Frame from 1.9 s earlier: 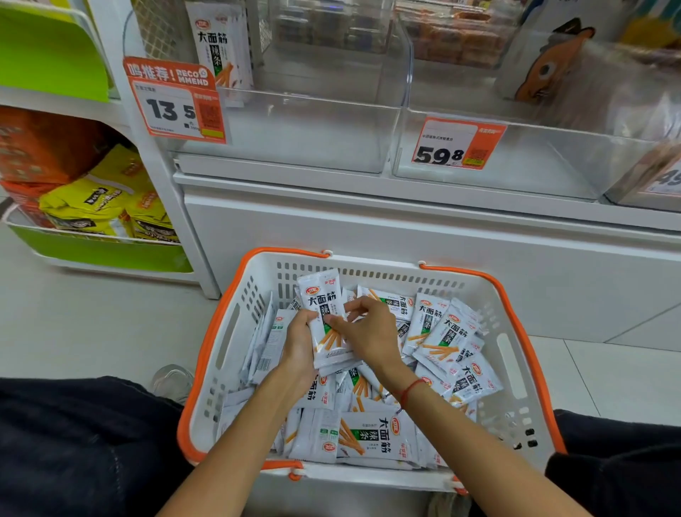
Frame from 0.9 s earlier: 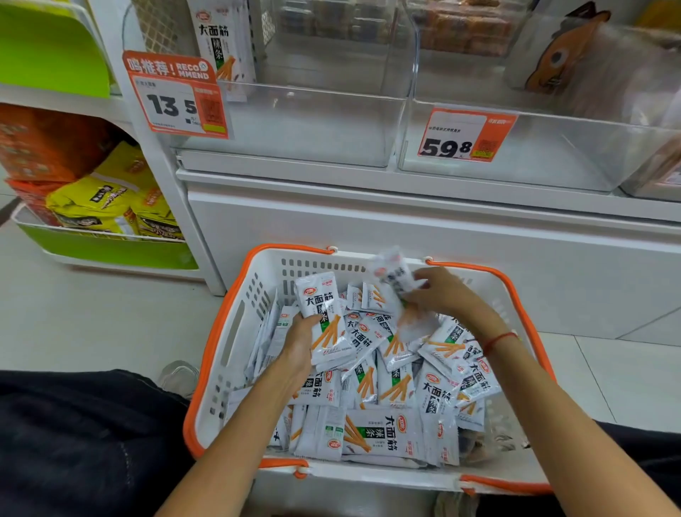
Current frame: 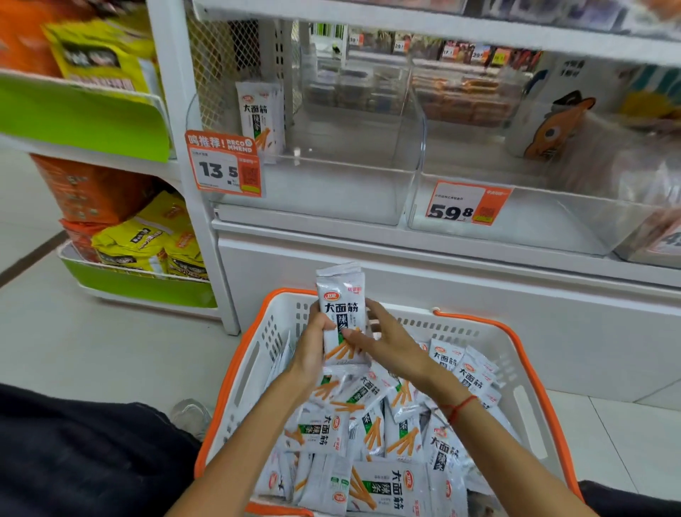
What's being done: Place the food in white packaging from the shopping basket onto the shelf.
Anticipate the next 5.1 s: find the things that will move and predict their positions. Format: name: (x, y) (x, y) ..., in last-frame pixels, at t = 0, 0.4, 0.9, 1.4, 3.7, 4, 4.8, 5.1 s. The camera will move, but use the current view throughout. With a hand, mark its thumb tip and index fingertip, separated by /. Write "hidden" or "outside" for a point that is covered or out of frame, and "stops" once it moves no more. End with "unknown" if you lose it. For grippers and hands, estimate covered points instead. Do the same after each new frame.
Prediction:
stack of white snack packets: (343, 313) (326, 244) (275, 90) (272, 133) (255, 130) (252, 126) stops
left hand: (334, 324)/(346, 309) (325, 267)/(322, 216) (251, 123)/(264, 51) (263, 135)/(256, 113) unknown
right hand: (342, 326)/(347, 296) (346, 260)/(355, 216) (298, 119)/(298, 61) (274, 142)/(274, 110) (271, 172)/(251, 167) (288, 155)/(276, 147) (365, 350)/(356, 347) (361, 389)/(377, 388)

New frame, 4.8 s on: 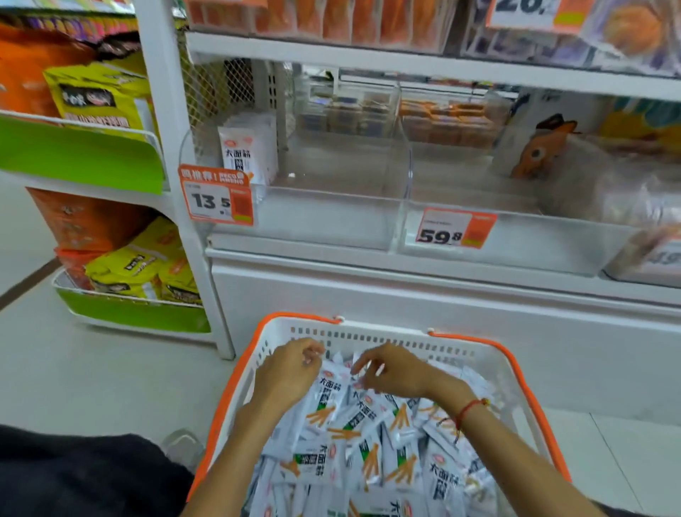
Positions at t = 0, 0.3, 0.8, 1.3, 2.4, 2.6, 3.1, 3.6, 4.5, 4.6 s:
stack of white snack packets: hidden (296, 394) (298, 385) (337, 382) (328, 388) (363, 407) (352, 399) (347, 402) (354, 392) (352, 390)
left hand: (317, 352)/(328, 349) (294, 415)/(290, 388) (292, 397)/(305, 388) (317, 378)/(329, 379) (326, 385)/(322, 364) (346, 398)/(354, 382) (352, 395)/(358, 389) (343, 396)/(341, 395) (353, 392)/(366, 394) (354, 392)/(365, 391)
right hand: (360, 379)/(351, 375) (358, 417)/(375, 416) (365, 418)/(396, 393) (362, 377)/(365, 364) (383, 409)/(375, 395) (373, 393)/(378, 372) (411, 356)/(420, 355) (471, 408)/(480, 396) (410, 352)/(407, 358) (442, 368)/(449, 377)

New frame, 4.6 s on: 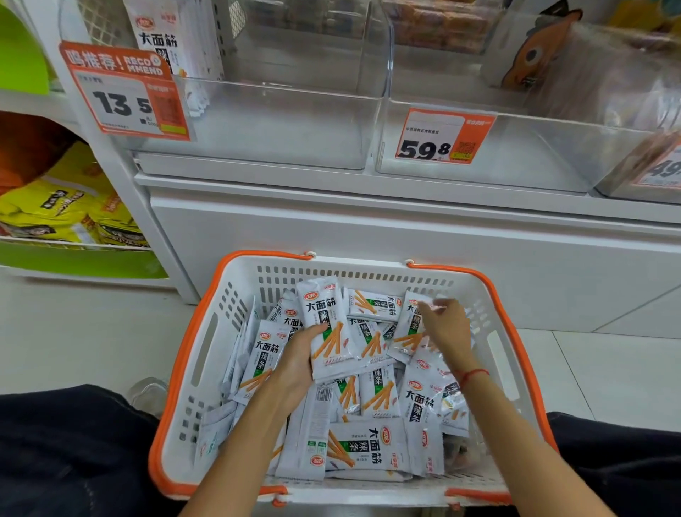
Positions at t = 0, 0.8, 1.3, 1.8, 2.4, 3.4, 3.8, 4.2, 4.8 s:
stack of white snack packets: (327, 327) (322, 318) (306, 287) (216, 45) outside (159, 46) (158, 55) (162, 55) (150, 50)
left hand: (329, 328)/(341, 327) (303, 327)/(322, 323) (303, 292)/(323, 285) (263, 117)/(251, 85) (155, 48)/(132, 21) (144, 23)/(168, 5) (147, 76)/outside (142, 70)/outside (140, 76)/(181, 16)
right hand: (420, 299)/(427, 307) (327, 315)/(333, 305) (307, 288)/(308, 274) (249, 98)/(243, 1) (162, 34)/outside (170, 85)/(188, 59) (152, 104)/(184, 92) (173, 106)/(200, 81) (164, 89)/(171, 96)

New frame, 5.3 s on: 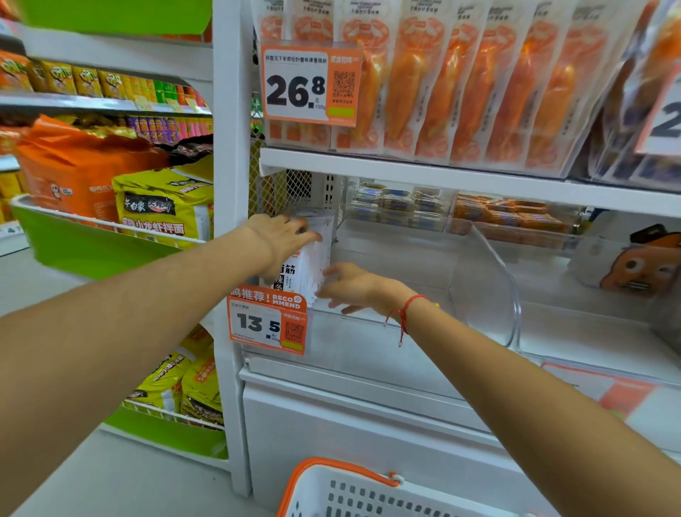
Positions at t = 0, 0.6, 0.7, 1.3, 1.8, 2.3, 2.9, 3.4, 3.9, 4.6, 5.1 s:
stack of white snack packets: (298, 269) (282, 273) stops
left hand: (271, 276)/(321, 230) (394, 363)/(398, 342) (405, 433)/(412, 414) outside outside outside outside outside outside outside outside
right hand: (316, 294)/(322, 275) (422, 414)/(423, 424) (440, 480)/(440, 492) outside outside outside outside outside outside outside outside

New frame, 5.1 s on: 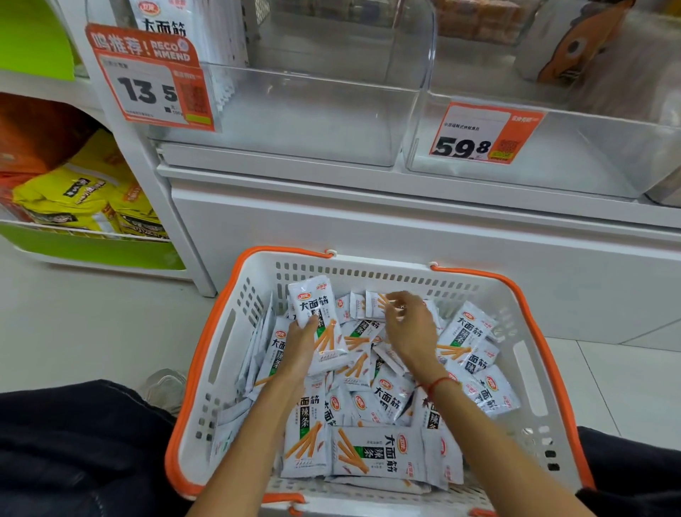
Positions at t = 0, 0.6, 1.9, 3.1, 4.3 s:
stack of white snack packets: (318, 322) (304, 326) (285, 317) (334, 325) outside
left hand: (316, 316)/(317, 317) (301, 322)/(314, 321) (286, 311)/(296, 304) (309, 318)/(331, 322) (220, 20)/outside
right hand: (387, 305)/(386, 294) (403, 323)/(393, 320) (361, 357)/(342, 345) (334, 323)/(351, 314) outside

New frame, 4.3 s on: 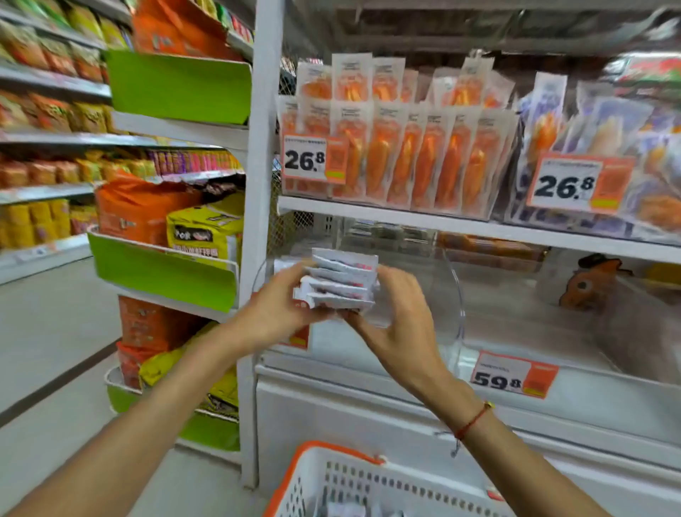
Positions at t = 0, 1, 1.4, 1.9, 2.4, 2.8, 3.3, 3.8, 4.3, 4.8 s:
stack of white snack packets: (339, 280) (289, 279) (286, 285) (286, 289) (293, 282) (280, 284) stops
left hand: (336, 317)/(340, 280) (283, 267)/(300, 234) (278, 278)/(288, 260) (277, 276)/(287, 261) (270, 268)/(293, 247) (331, 339)/(344, 343) outside outside outside outside
right hand: (342, 306)/(357, 268) (284, 298)/(287, 272) (298, 301)/(296, 290) (298, 290)/(299, 294) (315, 289)/(316, 279) (372, 360)/(363, 362) outside outside outside outside

